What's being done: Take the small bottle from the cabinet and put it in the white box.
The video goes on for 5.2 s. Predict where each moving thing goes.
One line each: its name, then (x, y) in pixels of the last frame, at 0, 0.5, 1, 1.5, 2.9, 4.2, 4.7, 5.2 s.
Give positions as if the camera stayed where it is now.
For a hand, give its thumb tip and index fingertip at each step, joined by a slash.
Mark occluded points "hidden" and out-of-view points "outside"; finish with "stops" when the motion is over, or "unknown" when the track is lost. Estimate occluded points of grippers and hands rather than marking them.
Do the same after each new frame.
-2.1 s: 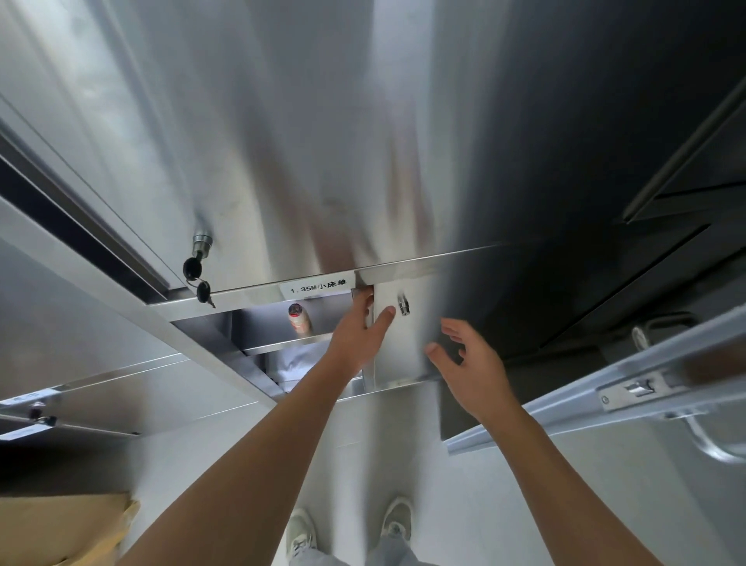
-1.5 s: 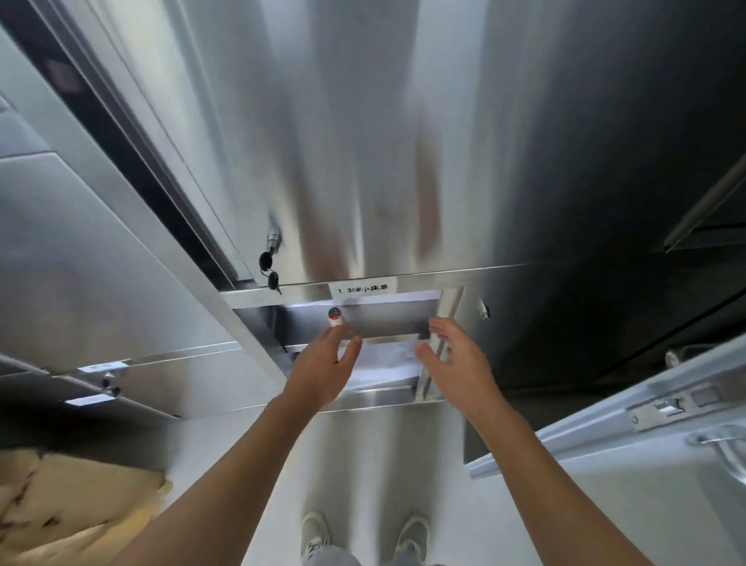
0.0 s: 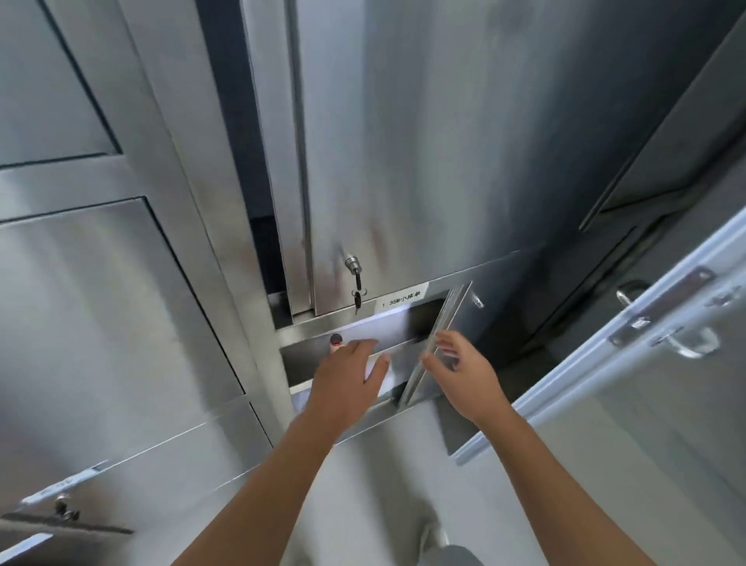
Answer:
small drink bottle with red cap: (336, 342) (336, 342) (336, 342) (336, 342) (336, 342) (394, 409) (386, 374) (417, 363)
left hand: (382, 355)/(376, 346) (350, 368)/(352, 356) (337, 369)/(335, 357) (304, 377)/(296, 361) (336, 397)/(324, 391) (360, 428)/(340, 422) (344, 408)/(323, 397) (376, 366)/(362, 359)
right hand: (423, 354)/(435, 334) (404, 380)/(424, 358) (392, 377)/(412, 355) (346, 370)/(356, 349) (346, 367)/(352, 352) (388, 423)/(388, 398) (383, 392)/(382, 366) (409, 378)/(411, 353)

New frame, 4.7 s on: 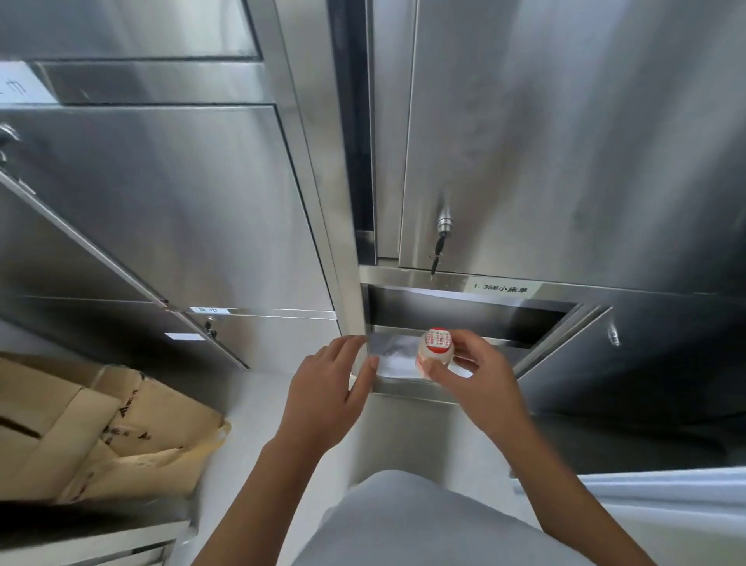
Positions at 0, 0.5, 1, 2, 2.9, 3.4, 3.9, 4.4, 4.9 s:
small drink bottle with red cap: (435, 351) (475, 356) outside hidden hidden hidden hidden outside outside
left hand: (372, 357)/(367, 340) (423, 338)/(420, 325) (561, 493)/(558, 477) unknown
right hand: (423, 366)/(434, 341) (456, 368)/(472, 345) outside unknown

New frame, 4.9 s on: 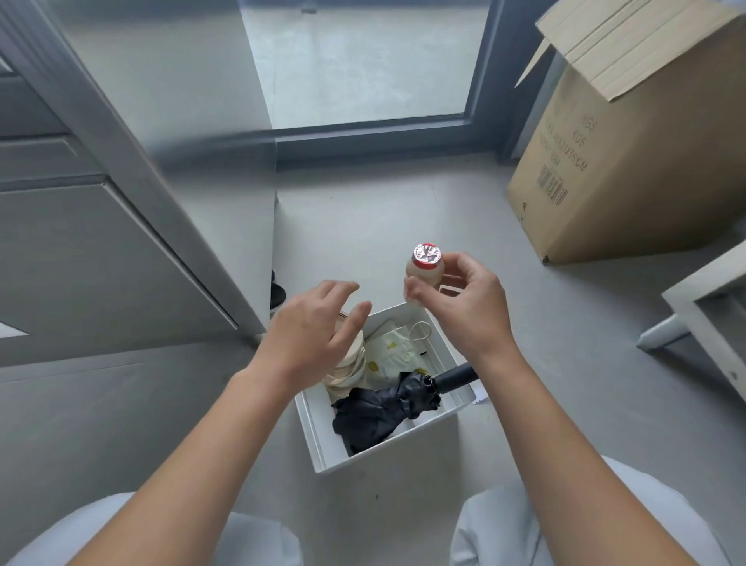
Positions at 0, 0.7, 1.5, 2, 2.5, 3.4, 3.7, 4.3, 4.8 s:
small drink bottle with red cap: (424, 270) (357, 307) (331, 415) (318, 431) (328, 450) (327, 452) (327, 452) (319, 424) (320, 429)
left hand: (366, 305)/(358, 290) (285, 332)/(286, 323) (278, 354)/(280, 348) (254, 356)/(259, 352) (262, 351)/(268, 351) (265, 342)/(269, 347) (277, 339)/(277, 341) (268, 352)/(268, 354) (274, 349)/(275, 350)
right hand: (407, 281)/(423, 267) (354, 322)/(360, 301) (334, 431)/(329, 407) (318, 446)/(321, 434) (323, 448)/(328, 439) (319, 415)/(326, 402) (327, 434)/(328, 417) (327, 421)/(327, 418) (337, 431)/(329, 433)

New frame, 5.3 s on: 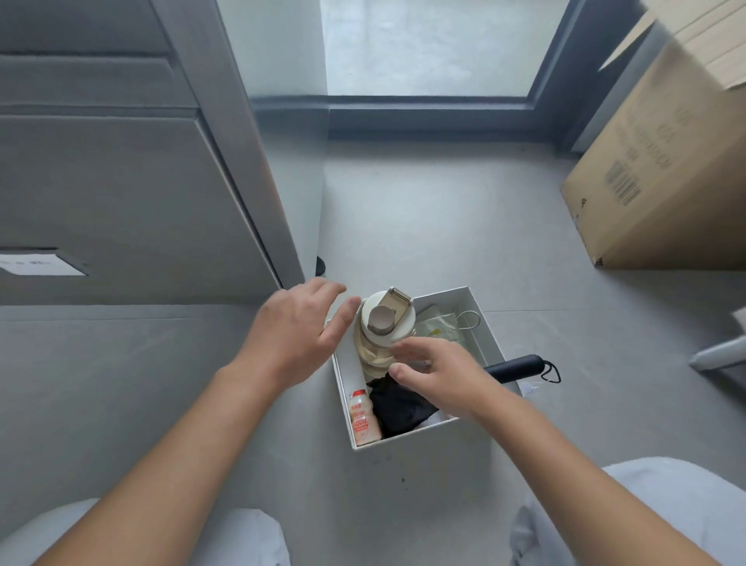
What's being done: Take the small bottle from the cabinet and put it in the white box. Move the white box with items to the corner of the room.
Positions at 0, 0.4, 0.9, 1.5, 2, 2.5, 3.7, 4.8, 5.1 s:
small drink bottle with red cap: (364, 418) (364, 418) (364, 418) (364, 418) (364, 418) (364, 418) (426, 445) (442, 455) (442, 455)
white box with items: (417, 366) (417, 366) (417, 366) (417, 366) (417, 366) (417, 366) (415, 372) (419, 382) (419, 383)
left hand: (355, 299)/(345, 297) (397, 298)/(383, 295) (359, 311)/(347, 296) (344, 361)/(327, 348) (353, 369)/(333, 350) (355, 317)/(353, 313) (328, 351)/(326, 380) (356, 353)/(352, 349) (368, 328)/(361, 323)
right hand: (391, 367)/(388, 351) (449, 317)/(452, 282) (477, 277)/(477, 254) (485, 314)/(498, 303) (498, 312)/(506, 303) (443, 343)/(454, 328) (457, 354)/(486, 339) (461, 376)/(476, 361) (466, 351)/(483, 337)

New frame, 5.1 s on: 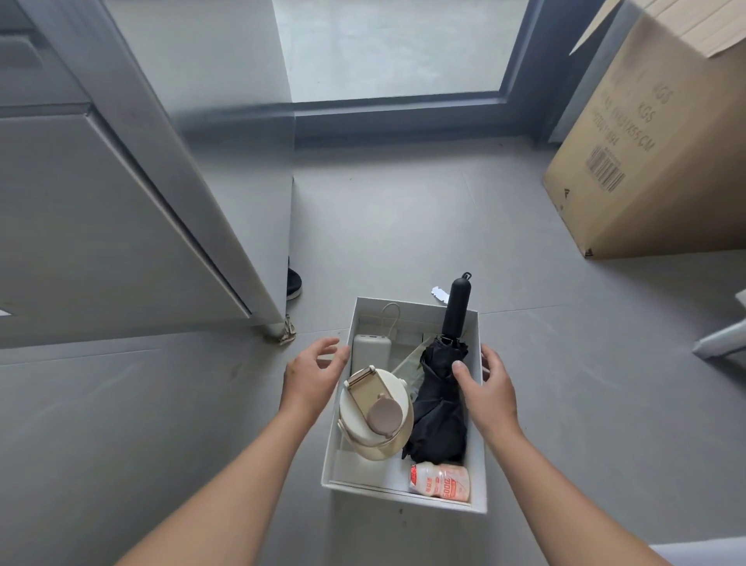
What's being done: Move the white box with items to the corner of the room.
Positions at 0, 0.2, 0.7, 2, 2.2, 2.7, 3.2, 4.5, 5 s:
small drink bottle with red cap: (441, 481) (441, 481) (440, 481) (459, 477) (493, 486) hidden hidden hidden hidden
white box with items: (409, 403) (410, 402) (409, 401) (420, 392) (439, 370) hidden hidden hidden hidden
left hand: (347, 346)/(340, 341) (350, 352)/(346, 347) (353, 353)/(346, 345) (356, 349)/(348, 351) (352, 313)/(341, 310) unknown
right hand: (457, 362)/(475, 344) (459, 362)/(473, 348) (460, 360)/(471, 347) (493, 358)/(491, 350) (542, 327)/(532, 319) unknown

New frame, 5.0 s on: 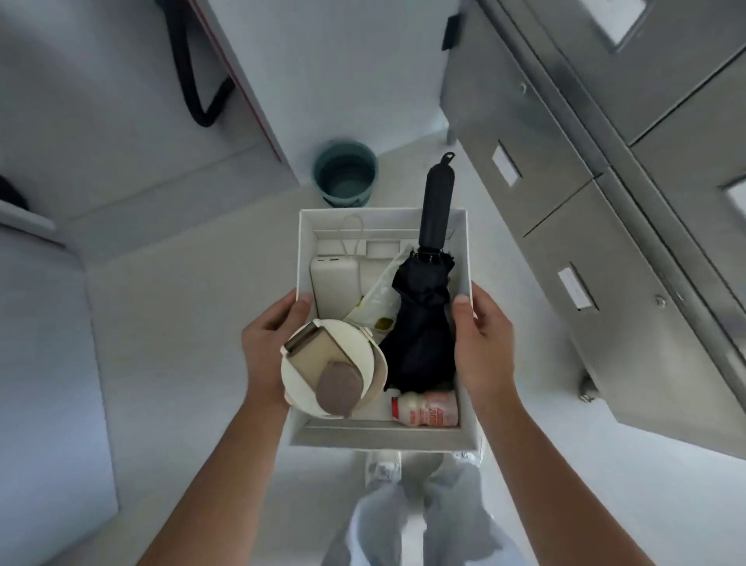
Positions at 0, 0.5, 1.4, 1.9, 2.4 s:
small drink bottle with red cap: (425, 408) (454, 293) (465, 190) (458, 229) (447, 233)
white box with items: (382, 329) (407, 237) (434, 166) (434, 209) (427, 215)
left hand: (309, 297)/(312, 304) (343, 218)/(340, 225) (391, 161)/(389, 164) (399, 208)/(397, 208) (397, 211)/(395, 207)
right hand: (463, 297)/(452, 279) (467, 198)/(456, 194) (470, 142)/(461, 142) (465, 194)/(459, 192) (456, 203)/(450, 202)

